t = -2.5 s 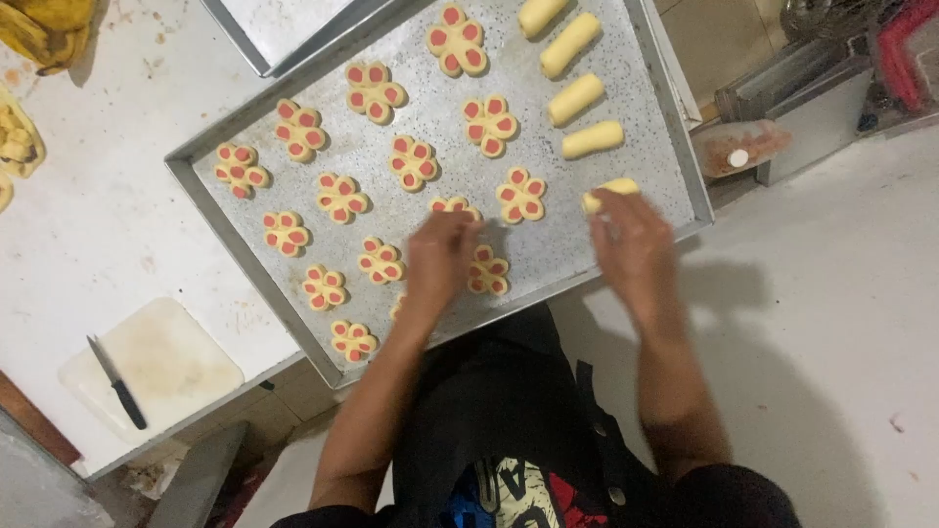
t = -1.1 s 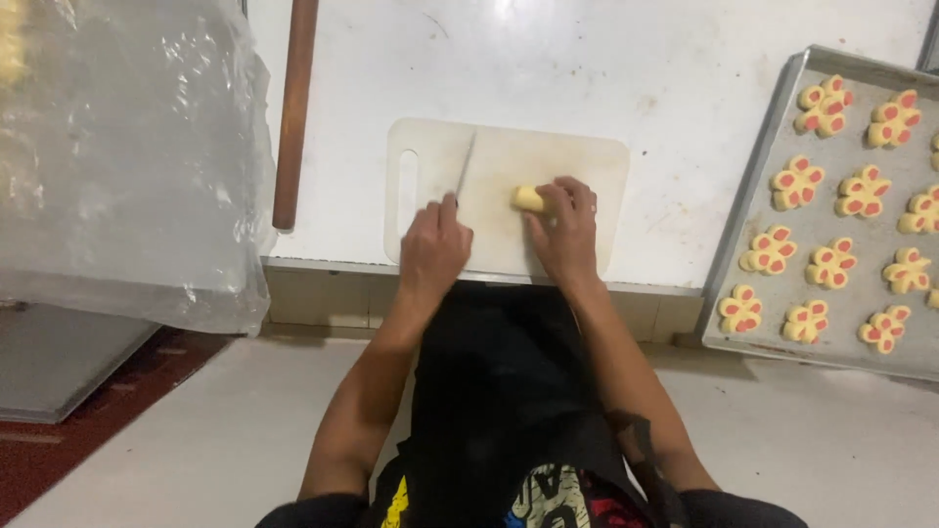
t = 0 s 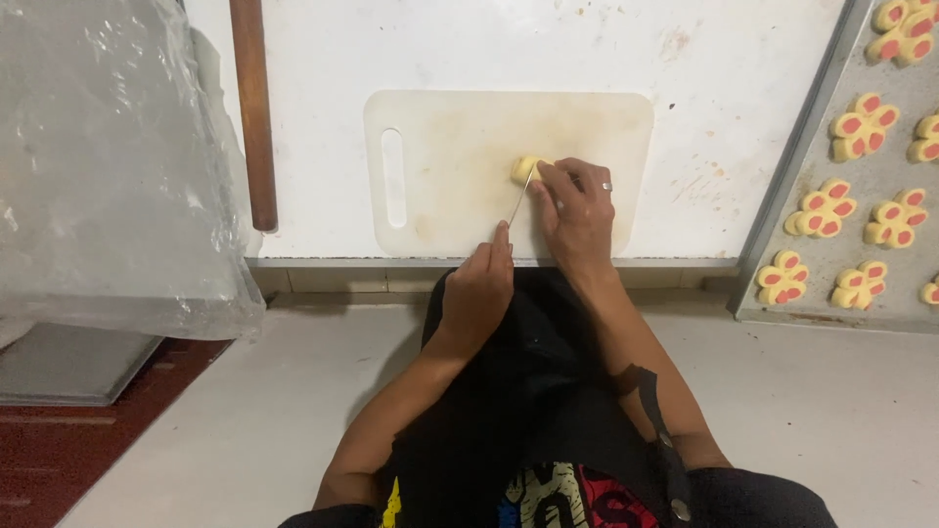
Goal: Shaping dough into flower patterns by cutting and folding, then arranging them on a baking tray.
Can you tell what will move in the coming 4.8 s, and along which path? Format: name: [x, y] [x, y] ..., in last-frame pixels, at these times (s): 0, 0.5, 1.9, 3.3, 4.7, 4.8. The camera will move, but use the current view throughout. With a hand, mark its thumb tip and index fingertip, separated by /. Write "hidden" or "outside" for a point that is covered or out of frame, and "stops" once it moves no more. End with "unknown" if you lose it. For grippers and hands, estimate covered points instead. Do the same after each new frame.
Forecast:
black-handled knife: [511, 220] [505, 238] [527, 227] [440, 172] stops
sausage-filled dough piece: [540, 172] [538, 172] [541, 174] [539, 175] [661, 287] [676, 284]
left hand: [507, 251]/[502, 224] [500, 264]/[496, 238] [521, 253]/[518, 228] [435, 195]/[431, 171] [642, 267]/[642, 267] [666, 285]/[669, 268]
right hand: [534, 181]/[540, 170] [537, 180]/[548, 164] [552, 185]/[558, 176] [538, 195]/[550, 155] [651, 293]/[652, 260] [694, 285]/[686, 252]

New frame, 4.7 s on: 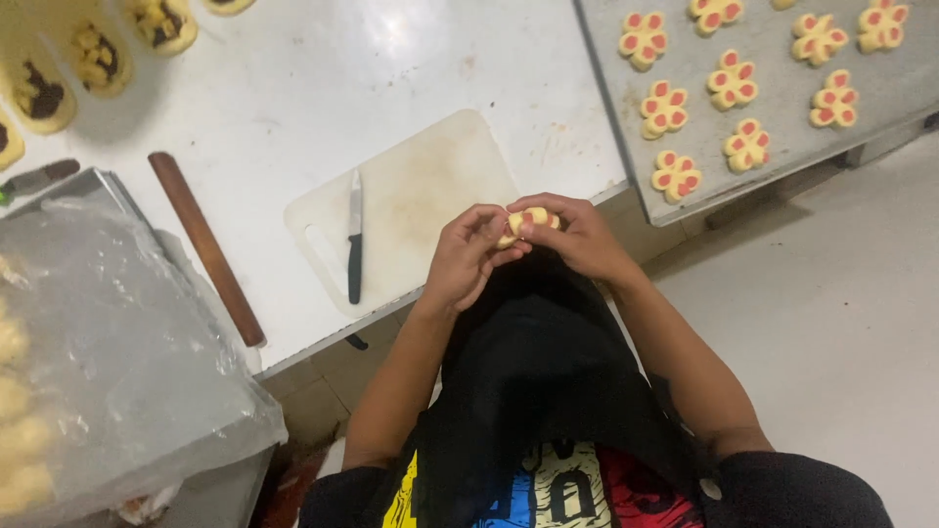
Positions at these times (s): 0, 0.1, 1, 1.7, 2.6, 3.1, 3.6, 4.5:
sausage-filled dough piece: [525, 224] [538, 216] [795, 115] [837, 81] [917, 76] [932, 77] outside outside
left hand: [500, 217]/[507, 218] [522, 219]/[525, 208] [797, 146]/[774, 124] [839, 99]/[803, 80] [916, 51]/[907, 25] [936, 50]/[933, 41] [936, 58]/[928, 34] outside
right hand: [517, 231]/[507, 209] [549, 210]/[535, 191] [800, 110]/[799, 99] [844, 78]/[840, 63] [899, 93]/[904, 70] [929, 77]/[921, 73] outside outside

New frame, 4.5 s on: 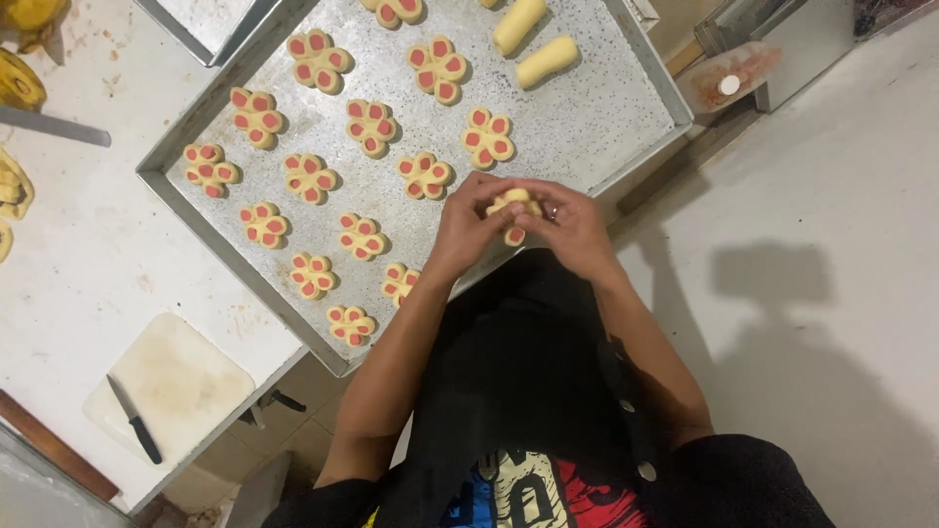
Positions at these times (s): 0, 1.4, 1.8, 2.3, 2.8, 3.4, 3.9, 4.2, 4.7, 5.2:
black-handled knife: [134, 419] [134, 419] [134, 419] [134, 419] [134, 419] [131, 420] [146, 446] [191, 436] [192, 431] [183, 435]
sausage-filled dough piece: [512, 210] [533, 189] [532, 185] [529, 199] stops
sausage-filled dough piece: [546, 62] [546, 62] [546, 62] [546, 62] [541, 62] [289, 277] [190, 384] stops
left hand: [530, 210]/[520, 180] [519, 192]/[519, 173] [525, 183]/[520, 166] [479, 205]/[474, 170] [311, 306]/[303, 296] [153, 430]/[134, 437] [157, 454]/[144, 445] [200, 450]/[194, 435] [213, 449]/[188, 438] [200, 448]/[180, 437]
right hand: [511, 218]/[514, 178] [546, 192]/[550, 175] [545, 185]/[550, 188] [539, 185]/[541, 147] [557, 88]/[537, 56] [290, 304]/[267, 276] [199, 391]/[181, 390] [184, 399]/[174, 389] stops

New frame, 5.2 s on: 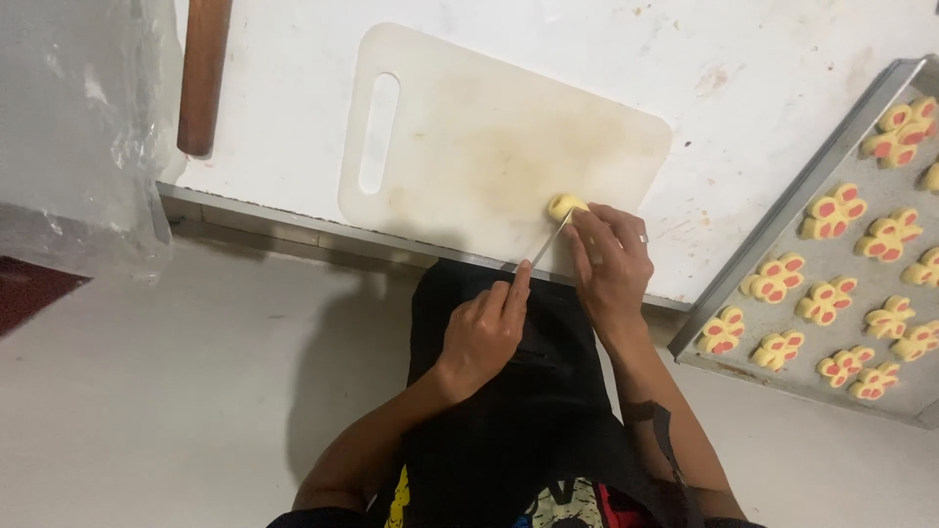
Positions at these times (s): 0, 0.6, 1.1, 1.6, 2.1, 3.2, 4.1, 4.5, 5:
black-handled knife: [531, 264] [533, 257] [520, 268] [533, 254] [548, 272] [547, 265] [485, 156] stops
sausage-filled dough piece: [572, 211] [575, 212] [580, 218] [575, 211] [575, 215] [580, 213] [579, 211] [609, 256] [593, 284]
left hand: [521, 292]/[528, 265] [521, 290]/[532, 260] [508, 316]/[519, 284] [521, 290]/[534, 257] [536, 309]/[547, 279] [531, 304]/[545, 270] [565, 228]/[591, 194] [607, 272]/[601, 226] [574, 274]/[580, 256]
right hand: [570, 226]/[576, 214] [572, 223]/[580, 215] [580, 233]/[599, 211] [577, 230]/[584, 219] [587, 237]/[596, 226] [595, 234]/[605, 224] [580, 230]/[607, 187] [622, 289]/[629, 227] [624, 290]/[607, 260]

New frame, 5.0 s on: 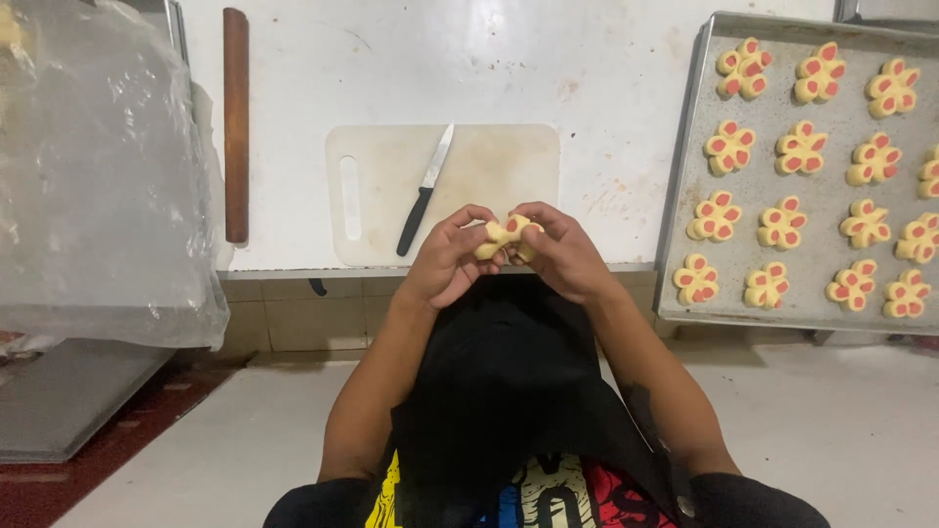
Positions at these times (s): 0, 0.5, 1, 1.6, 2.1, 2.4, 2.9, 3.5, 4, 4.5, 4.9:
sausage-filled dough piece: [508, 238] [472, 250] [464, 268] [461, 254] [472, 240] [474, 232] [487, 235] [480, 228] [479, 229] [535, 233] [676, 249]
left hand: [486, 232]/[494, 223] [454, 263]/[452, 252] [465, 288]/[458, 274] [492, 279]/[440, 261] [471, 262]/[459, 245] [482, 244]/[466, 243] [482, 258]/[471, 232] [472, 220]/[474, 229] [482, 219]/[479, 230] [528, 220]/[524, 198] [685, 241]/[673, 205]
right hand: [523, 229]/[511, 217] [486, 256]/[488, 233] [465, 269]/[477, 254] [463, 254]/[474, 232] [478, 246]/[481, 221] [480, 237]/[487, 216] [492, 232]/[496, 210] [483, 235]/[489, 215] [490, 240]/[493, 220] [550, 225]/[543, 221] [696, 243]/[693, 229]

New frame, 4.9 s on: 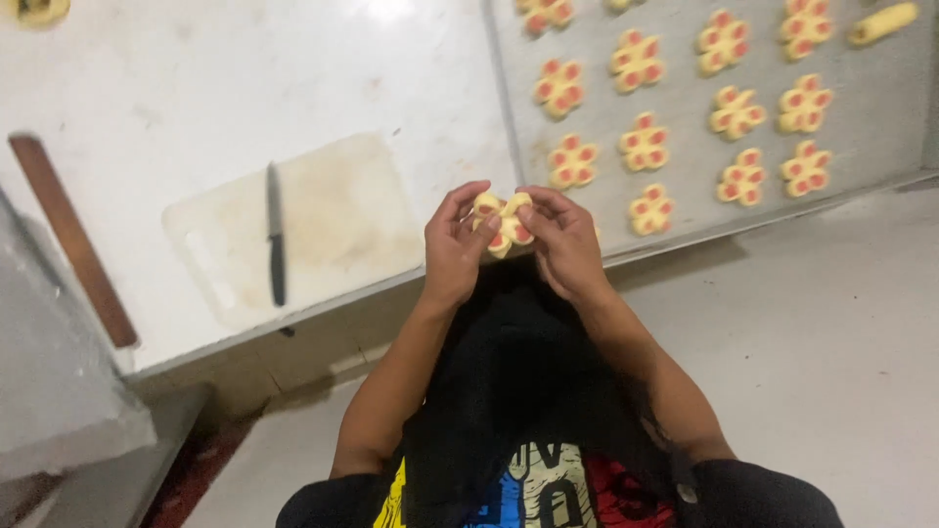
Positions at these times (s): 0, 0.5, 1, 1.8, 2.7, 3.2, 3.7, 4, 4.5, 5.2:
sausage-filled dough piece: [502, 221] [813, 171] [903, 139] [890, 135] [880, 143] [870, 150] [880, 144] stops
sausage-filled dough piece: [883, 23] [883, 23] [883, 23] [883, 23] [883, 23] [883, 23] [883, 23] [883, 23] [882, 23] [477, 201]
left hand: [496, 216]/[480, 180] [847, 162]/[829, 151] outside/[932, 105] [900, 129]/[917, 106] [885, 142]/[876, 131] [876, 138]/[881, 131] [890, 127]/[891, 122] [911, 111]/[897, 108] [603, 214]/[604, 199] [275, 261]/[259, 243]
right hand: [522, 208]/[522, 191] [844, 166]/[860, 140] [915, 153]/[930, 123] [919, 127]/[922, 118] [918, 145]/[918, 140] [900, 132]/[892, 129] [912, 121]/[899, 122] outside/[924, 106] [893, 31]/outside [490, 208]/[479, 177]

